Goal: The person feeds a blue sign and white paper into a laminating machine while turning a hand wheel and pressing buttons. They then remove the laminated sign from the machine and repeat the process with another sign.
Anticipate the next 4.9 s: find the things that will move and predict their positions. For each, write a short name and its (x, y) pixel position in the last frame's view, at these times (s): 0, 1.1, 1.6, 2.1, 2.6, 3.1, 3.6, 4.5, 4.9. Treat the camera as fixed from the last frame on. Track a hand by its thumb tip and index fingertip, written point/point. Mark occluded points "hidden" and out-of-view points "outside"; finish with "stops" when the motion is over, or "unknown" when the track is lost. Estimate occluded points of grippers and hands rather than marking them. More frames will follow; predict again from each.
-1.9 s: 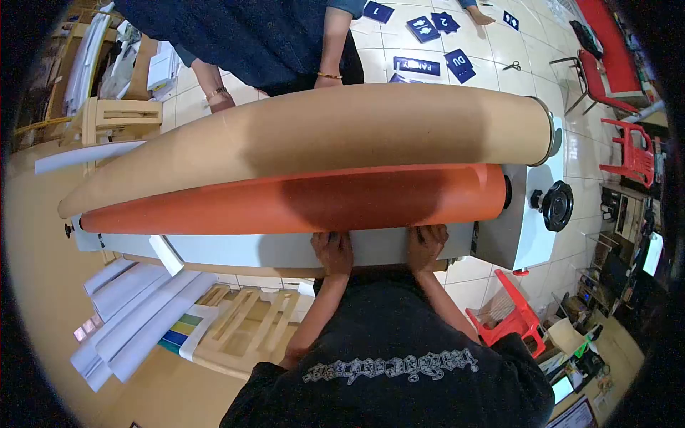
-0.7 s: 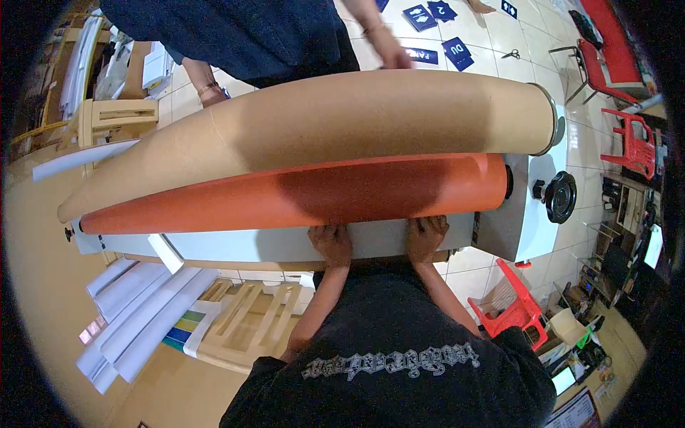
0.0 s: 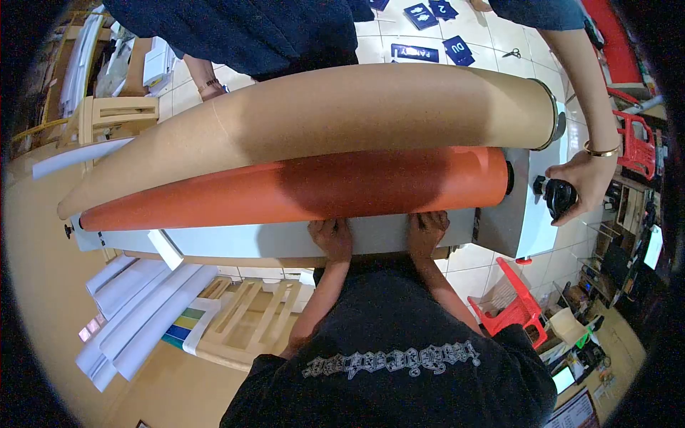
left hand: (341, 214)/(336, 208) (337, 218)/(335, 211) (339, 216)/(337, 211) (342, 217)/(335, 211) (339, 217)/(335, 210) (336, 218)/(324, 211) (333, 218)/(324, 216) (338, 220)/(328, 212) (339, 222)/(330, 215)

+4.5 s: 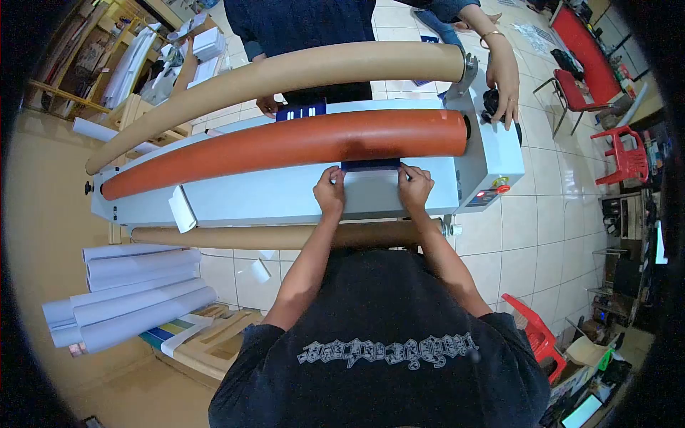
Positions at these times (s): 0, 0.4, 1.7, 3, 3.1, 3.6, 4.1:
right hand: (400, 169)/(401, 164) (400, 169)/(401, 165) (402, 170)/(403, 165) (517, 107)/(531, 112) (507, 90)/(530, 106) (483, 102)/(514, 110) (516, 126)/(490, 89)

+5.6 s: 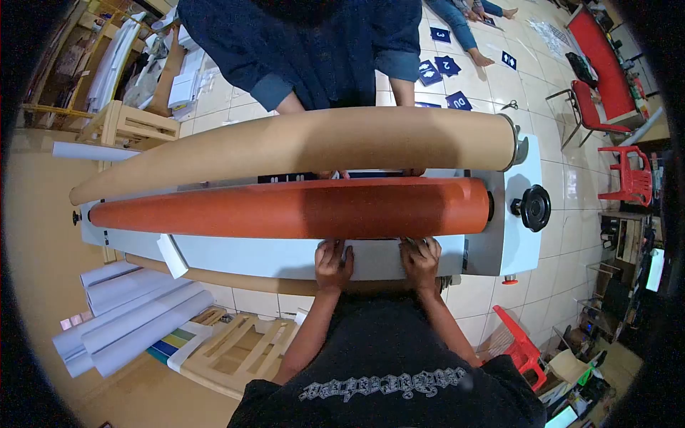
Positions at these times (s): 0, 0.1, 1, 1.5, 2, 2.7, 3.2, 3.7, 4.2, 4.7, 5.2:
left hand: (349, 249)/(342, 237) (348, 249)/(341, 237) (346, 248)/(341, 239) (343, 246)/(341, 240) (344, 246)/(339, 238) (343, 247)/(341, 241) (340, 248)/(339, 239) (343, 250)/(342, 241) (345, 255)/(341, 247) (385, 259)/(376, 235) (389, 261)/(382, 235)
right hand: (405, 248)/(405, 241) (404, 248)/(405, 240) (406, 247)/(408, 238) (406, 247)/(406, 242) (406, 245)/(407, 242) (406, 246)/(407, 243) (404, 241)/(406, 240) (402, 238)/(405, 236) (402, 241)/(407, 238) (403, 242)/(405, 240) (404, 291)/(407, 284)

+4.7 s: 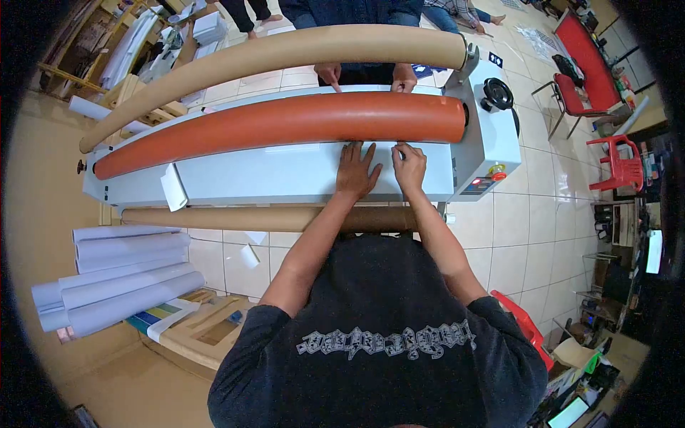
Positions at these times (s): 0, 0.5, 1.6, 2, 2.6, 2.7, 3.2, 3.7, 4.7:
right hand: (394, 149)/(397, 149) (398, 182)/(401, 178) (478, 83)/(510, 94) (501, 113)/(480, 75) (504, 67)/(526, 91) (498, 61)/(510, 77) (489, 103)/(496, 86) (491, 107)/(490, 82) (489, 95)/(500, 68)

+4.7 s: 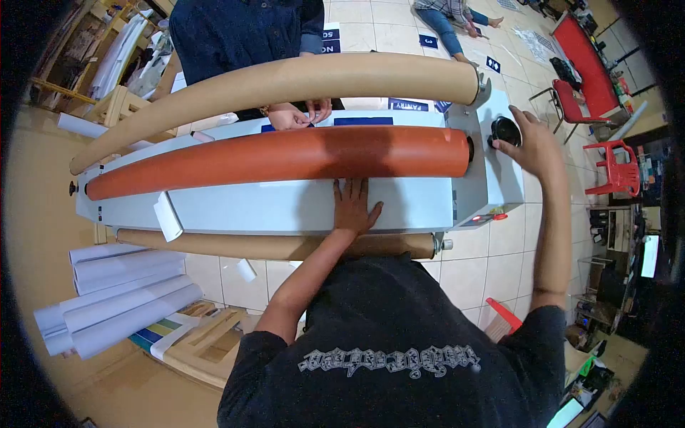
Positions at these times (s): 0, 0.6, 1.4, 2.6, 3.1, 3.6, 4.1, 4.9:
blue sign with white backing: (363, 121) (362, 122) (361, 127) (370, 107) (381, 116) (378, 119) (372, 122) (370, 120)
left hand: (380, 204)/(363, 175) (377, 201)/(361, 177) (378, 202)/(363, 182) (375, 153)/(371, 136) (396, 101)/(394, 87) (379, 99)/(380, 83) (374, 97)/(371, 91) (381, 96)/(373, 86)
right hand: (499, 142)/(513, 110) (391, 97)/(387, 84) (393, 89)/(390, 79) (407, 126)/(415, 112) (503, 134)/(520, 129) (455, 134)/(458, 124) (384, 106)/(384, 103) (386, 109)/(390, 106)

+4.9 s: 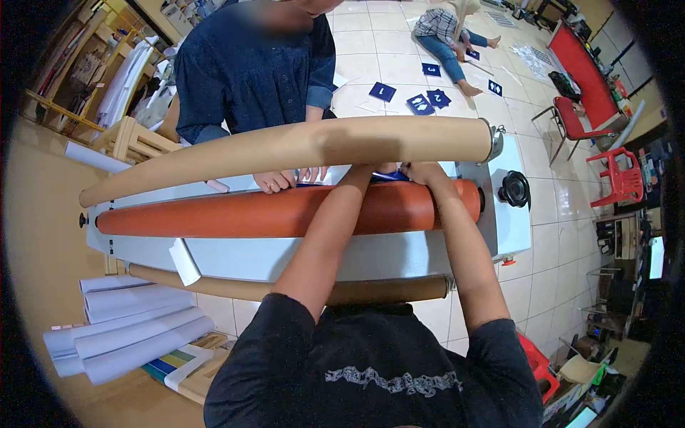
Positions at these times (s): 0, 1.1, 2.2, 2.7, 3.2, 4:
left hand: (395, 151)/(387, 139) (397, 178)/(391, 175) (398, 159)/(394, 153) (396, 186)/(384, 186) (404, 186)/(384, 185) (404, 188)/(384, 181)
right hand: (400, 163)/(404, 158) (409, 180)/(407, 179) (413, 178)/(412, 178) (413, 177)/(412, 180) (388, 156)/(387, 140) (394, 153)/(394, 138)

